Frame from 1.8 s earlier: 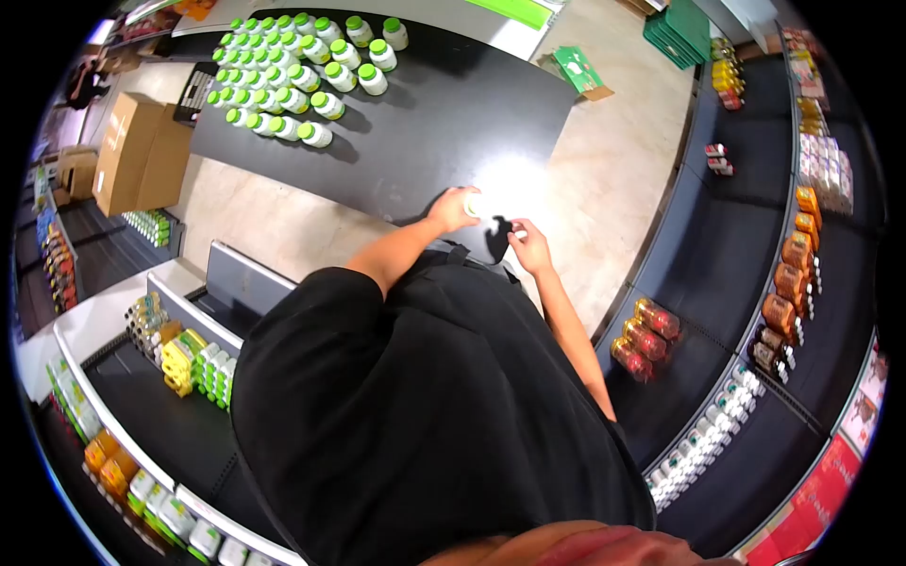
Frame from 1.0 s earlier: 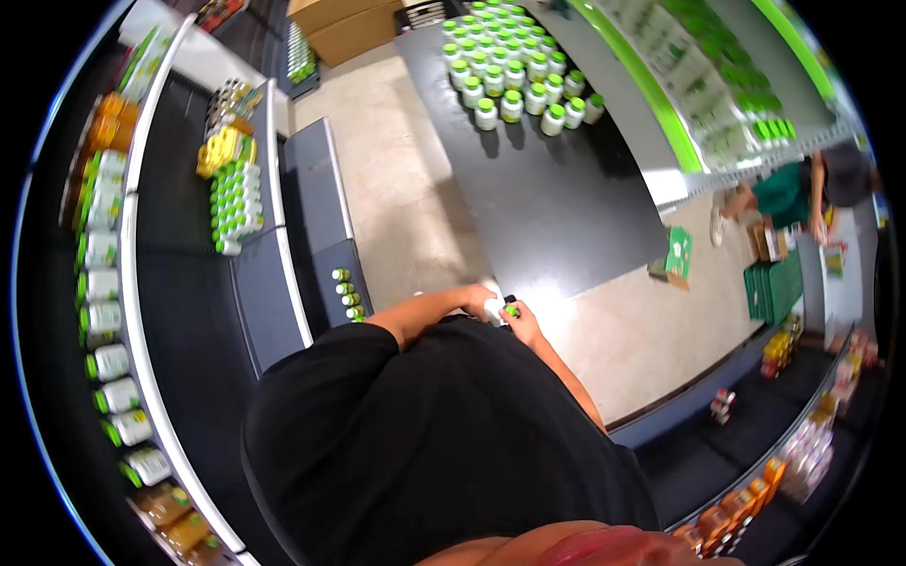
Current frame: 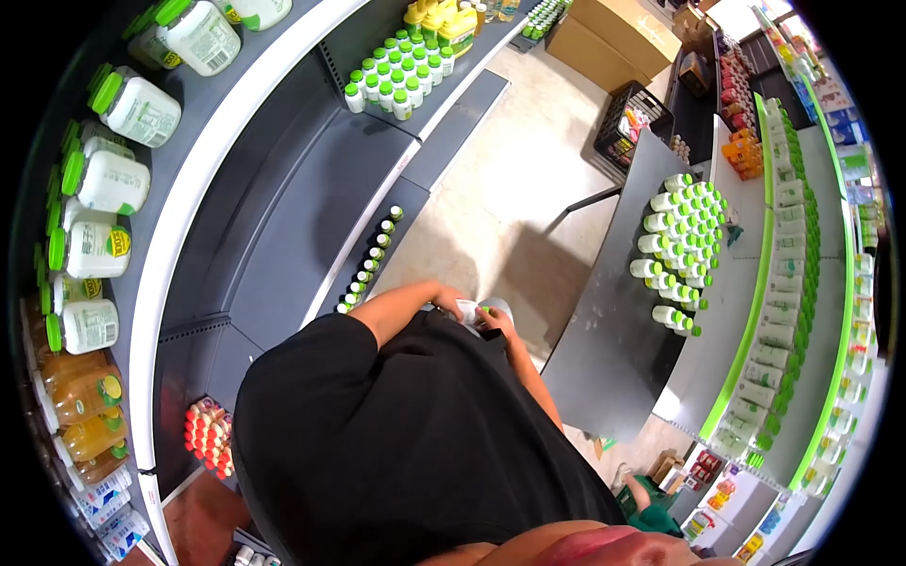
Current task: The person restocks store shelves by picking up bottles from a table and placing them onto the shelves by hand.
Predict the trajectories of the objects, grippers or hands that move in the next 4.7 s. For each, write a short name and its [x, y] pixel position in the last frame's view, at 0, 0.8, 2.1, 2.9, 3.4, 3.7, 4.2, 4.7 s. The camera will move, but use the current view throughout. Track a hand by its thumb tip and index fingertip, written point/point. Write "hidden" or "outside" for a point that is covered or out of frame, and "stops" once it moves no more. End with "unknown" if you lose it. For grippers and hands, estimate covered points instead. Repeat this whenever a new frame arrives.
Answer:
small white bottle with green cap: [474, 311] [493, 228] hidden hidden hidden [369, 103] stops
left hand: [458, 327]/[465, 319] [483, 238]/[486, 227] [399, 105]/[388, 107] [399, 139]/[393, 142] [473, 251]/[471, 252] [487, 266]/[485, 266] [444, 288]/[442, 287] [489, 364]/[488, 361]
right hand: [477, 308]/[478, 316] [508, 218]/[502, 224] [391, 94]/[382, 85] [394, 90]/[387, 85] [398, 118]/[393, 116] [476, 132]/[479, 133] [497, 174]/[497, 174] [371, 266]/[373, 264]

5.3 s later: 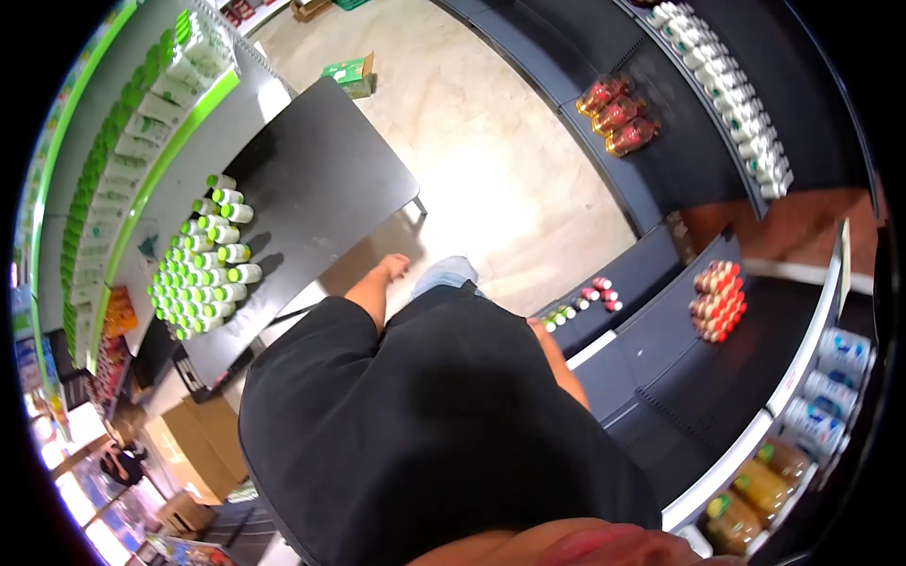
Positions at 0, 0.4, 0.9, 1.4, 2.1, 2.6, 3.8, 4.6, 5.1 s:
small white bottle with green cap: [238, 214] [238, 214] [238, 214] [238, 214] [238, 214] [238, 214] [269, 206] [362, 168] [372, 170]
left hand: [408, 262]/[411, 262] [447, 211]/[445, 212] [437, 187]/[439, 190] [439, 181]/[437, 183] [414, 218]/[415, 221] [403, 207]/[406, 210] [417, 200]/[416, 207] [364, 147]/[345, 157] [368, 153]/[360, 162]
right hand: [524, 328]/[526, 329] [579, 277]/[575, 279] [560, 223]/[558, 226] [535, 101]/[536, 104] [402, 113]/[402, 117] [293, 143]/[289, 147] [253, 191]/[244, 193] [349, 147]/[338, 157] [364, 148]/[359, 156]

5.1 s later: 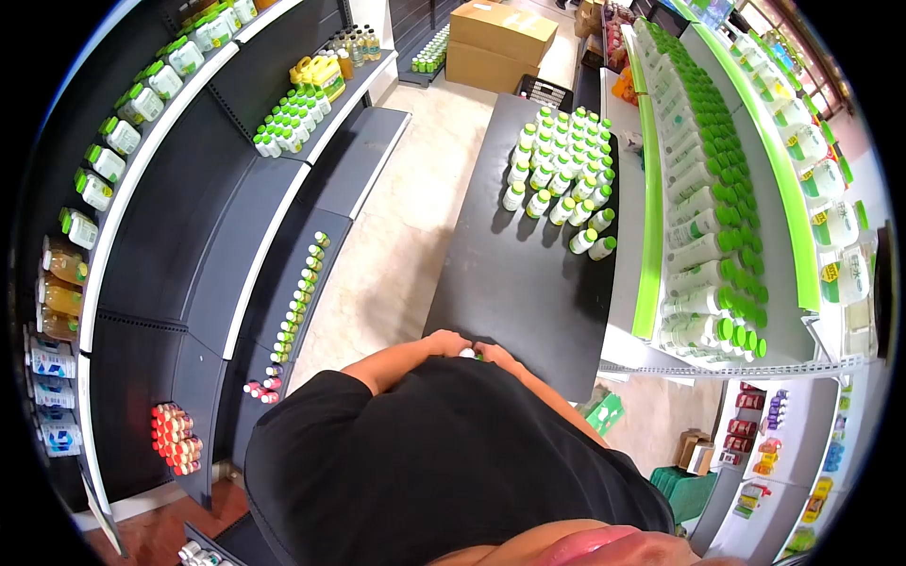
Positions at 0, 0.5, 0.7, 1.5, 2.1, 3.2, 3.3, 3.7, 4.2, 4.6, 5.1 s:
small white bottle with green cap: [470, 352] [475, 354] [473, 353] [472, 352] [473, 352] [470, 354] [468, 357] [466, 360] [448, 366] [447, 368] [422, 405]
left hand: [463, 359]/[468, 349] [469, 358]/[476, 350] [467, 360]/[476, 349] [464, 360]/[474, 347] [464, 361]/[474, 347] [460, 366]/[471, 352] [459, 368]/[469, 353] [449, 369]/[461, 355] [428, 375]/[441, 359] [432, 382]/[440, 366] [418, 424]/[417, 403]
right hand: [474, 362]/[474, 353] [480, 370]/[479, 370] [477, 369]/[478, 367] [477, 366]/[477, 364] [477, 365]/[477, 361] [474, 370]/[475, 364] [474, 370]/[475, 367] [461, 362]/[467, 367] [437, 364]/[447, 370] [440, 373]/[448, 378] [424, 409]/[432, 411]

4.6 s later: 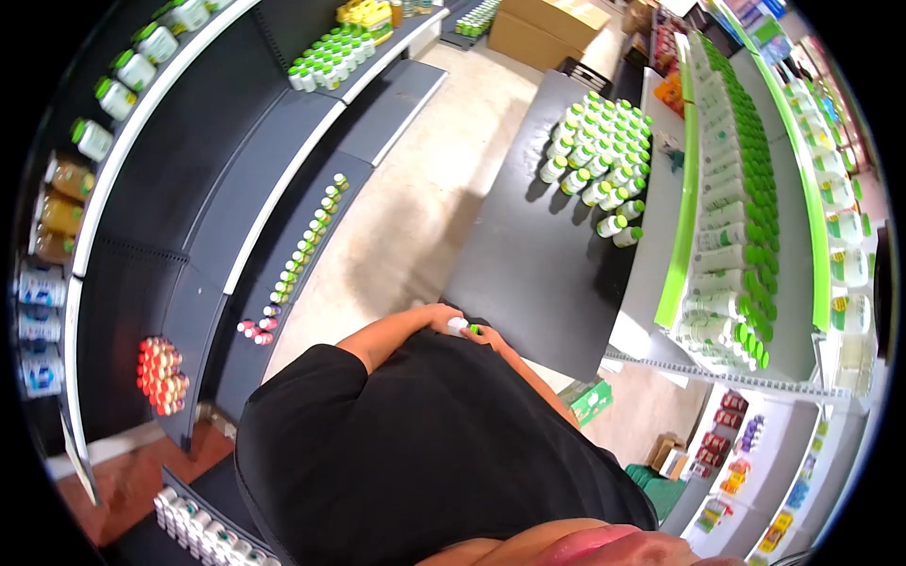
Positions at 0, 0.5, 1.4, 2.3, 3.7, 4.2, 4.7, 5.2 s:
small white bottle with green cap: [463, 327] [437, 363] [378, 353] [326, 327] [315, 153] [306, 125] [313, 89] [311, 72]
left hand: [451, 338]/[461, 323] [431, 380]/[431, 358] [373, 371]/[379, 352] [324, 343]/[326, 325] [307, 163]/[317, 155] [308, 134]/[312, 133] [315, 95]/[310, 98] [314, 66]/[314, 70]
right hand: [464, 330]/[469, 337] [440, 365]/[447, 369] [380, 353]/[392, 355] [324, 324]/[342, 330] [316, 147]/[326, 159] [306, 115]/[313, 121] [314, 86]/[312, 82] [310, 71]/[306, 65]

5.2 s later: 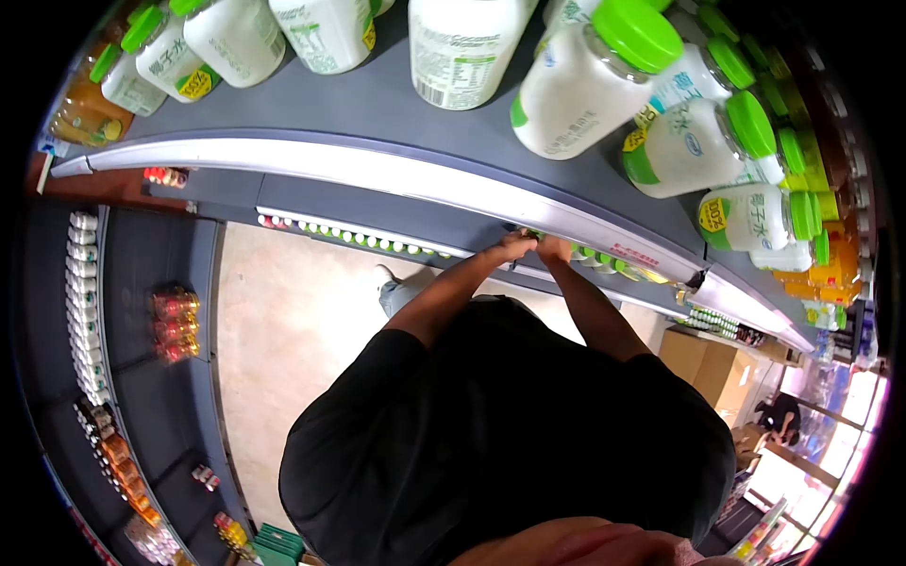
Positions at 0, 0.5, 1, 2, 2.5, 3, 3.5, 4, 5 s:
left hand: [536, 247]/[535, 239] [538, 236]/[538, 233] [462, 260]/[465, 251] [308, 372]/[314, 371] [297, 390]/[301, 389] [315, 386]/[318, 380] [310, 430]/[314, 425] [312, 429]/[315, 423] [310, 467]/[309, 465]
right hand: [534, 234]/[545, 220] [529, 226]/[538, 207] [518, 217]/[529, 199] [285, 266]/[289, 265] [223, 279]/[227, 276] [230, 339]/[232, 334] [226, 381]/[226, 376] [232, 421]/[233, 416] [292, 496]/[295, 495]

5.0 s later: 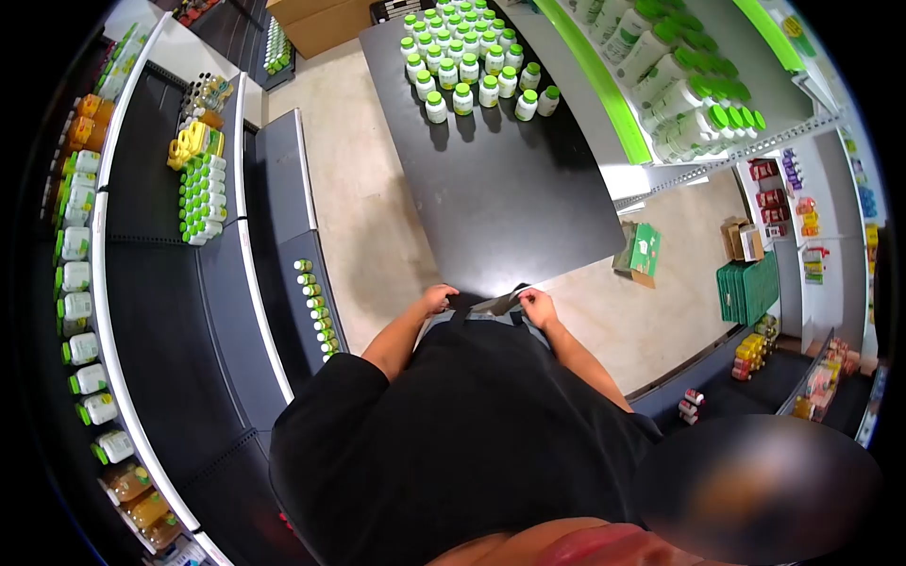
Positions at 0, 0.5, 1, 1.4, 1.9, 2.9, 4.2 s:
small white bottle with green cap: [548, 100] [548, 100] [551, 101] [548, 99] [558, 156] [528, 249] [522, 273]
left hand: [456, 290]/[458, 292] [459, 288]/[458, 289] [491, 362]/[490, 362] [510, 388]/[509, 382] [496, 350]/[493, 345] [544, 260]/[531, 243] [532, 285]/[527, 267]
right hand: [523, 298]/[522, 296] [562, 184]/[561, 177] [535, 112]/[543, 95] [536, 105]/[541, 90] [558, 168]/[557, 147] [540, 257]/[539, 244] [526, 283]/[527, 266]

